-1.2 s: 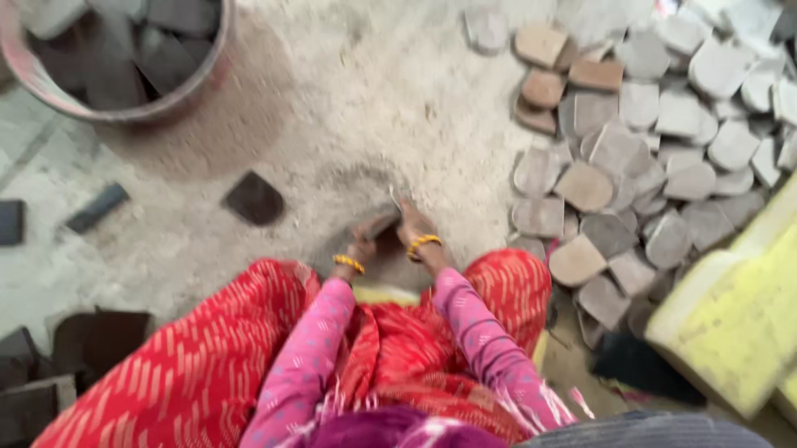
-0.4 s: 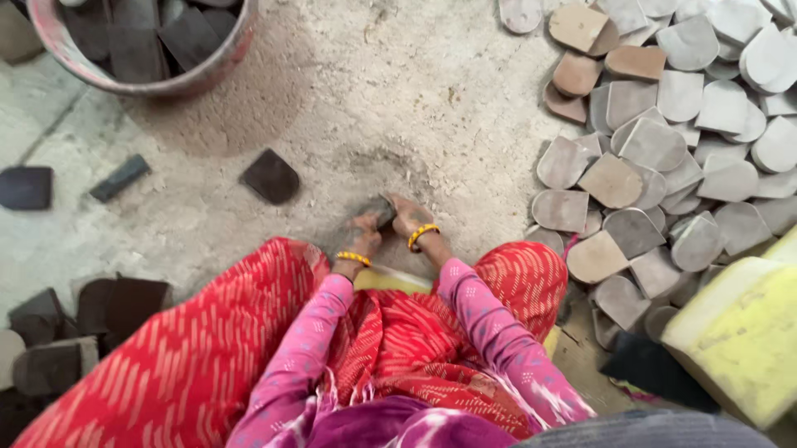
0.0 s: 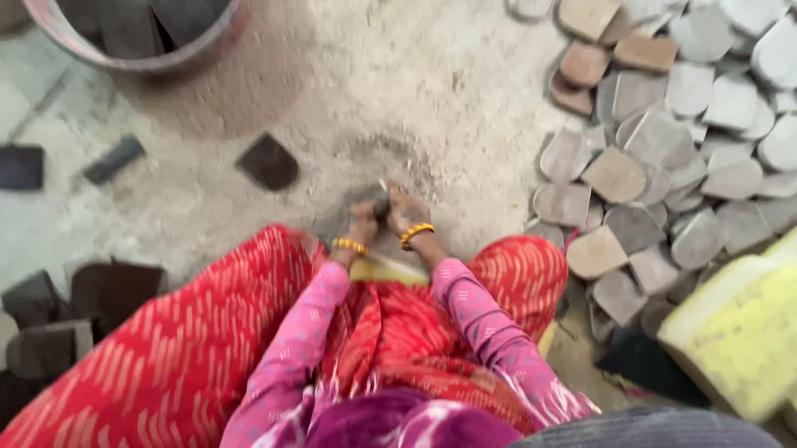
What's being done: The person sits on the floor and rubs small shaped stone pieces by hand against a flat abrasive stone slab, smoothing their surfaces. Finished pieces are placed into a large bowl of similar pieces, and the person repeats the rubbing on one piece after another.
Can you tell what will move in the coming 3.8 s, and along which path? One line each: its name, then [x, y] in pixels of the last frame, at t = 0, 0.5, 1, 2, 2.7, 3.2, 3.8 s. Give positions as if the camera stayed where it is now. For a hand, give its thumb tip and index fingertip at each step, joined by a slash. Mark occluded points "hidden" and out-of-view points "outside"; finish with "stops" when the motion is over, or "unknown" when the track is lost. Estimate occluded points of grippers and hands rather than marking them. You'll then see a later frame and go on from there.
small metal scraper blade: [384, 188] [377, 189] [390, 172] [383, 182] [383, 183] [368, 190] [370, 197]
right hand: [387, 202]/[387, 170] [380, 204]/[373, 174] [391, 191]/[389, 154] [386, 199]/[383, 167] [384, 190]/[372, 158] [381, 211]/[375, 167] [391, 198]/[381, 163]

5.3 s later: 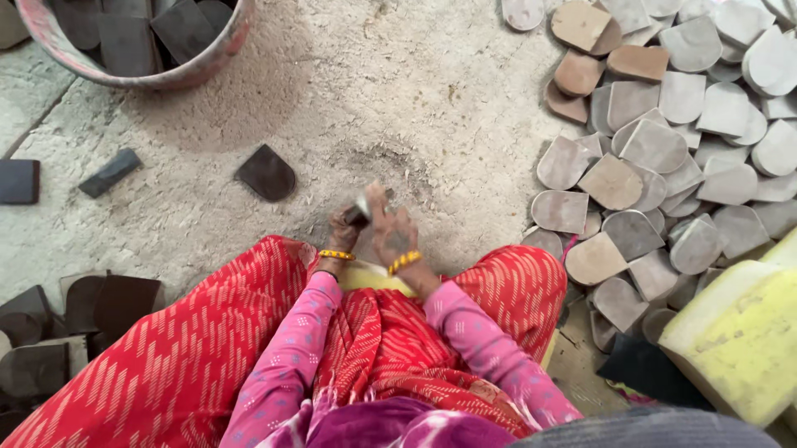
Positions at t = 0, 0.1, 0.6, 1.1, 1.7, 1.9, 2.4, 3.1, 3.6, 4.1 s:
dark rounded stone piece: [361, 212] [363, 204] [362, 213] [362, 210] [356, 211] [357, 212] [350, 217] [344, 208] [327, 185] [235, 178]
small metal scraper blade: [364, 205] [379, 187] [368, 199] [369, 194] [366, 199] [350, 215] [353, 203] [386, 189] [399, 178] [397, 180]
left hand: [375, 200]/[372, 184] [378, 200]/[373, 182] [366, 208]/[361, 193] [375, 196]/[375, 186] [369, 192]/[374, 187] [367, 201]/[367, 190] [367, 206]/[366, 184] [361, 200]/[343, 199] [315, 156]/[292, 142] [254, 123]/[223, 120]
right hand: [386, 212]/[375, 176] [391, 206]/[383, 174] [367, 202]/[356, 178] [374, 204]/[363, 170] [369, 218]/[363, 181] [372, 215]/[357, 179] [365, 217]/[351, 178] [396, 198]/[386, 164] [391, 189]/[393, 148] [386, 189]/[389, 151]

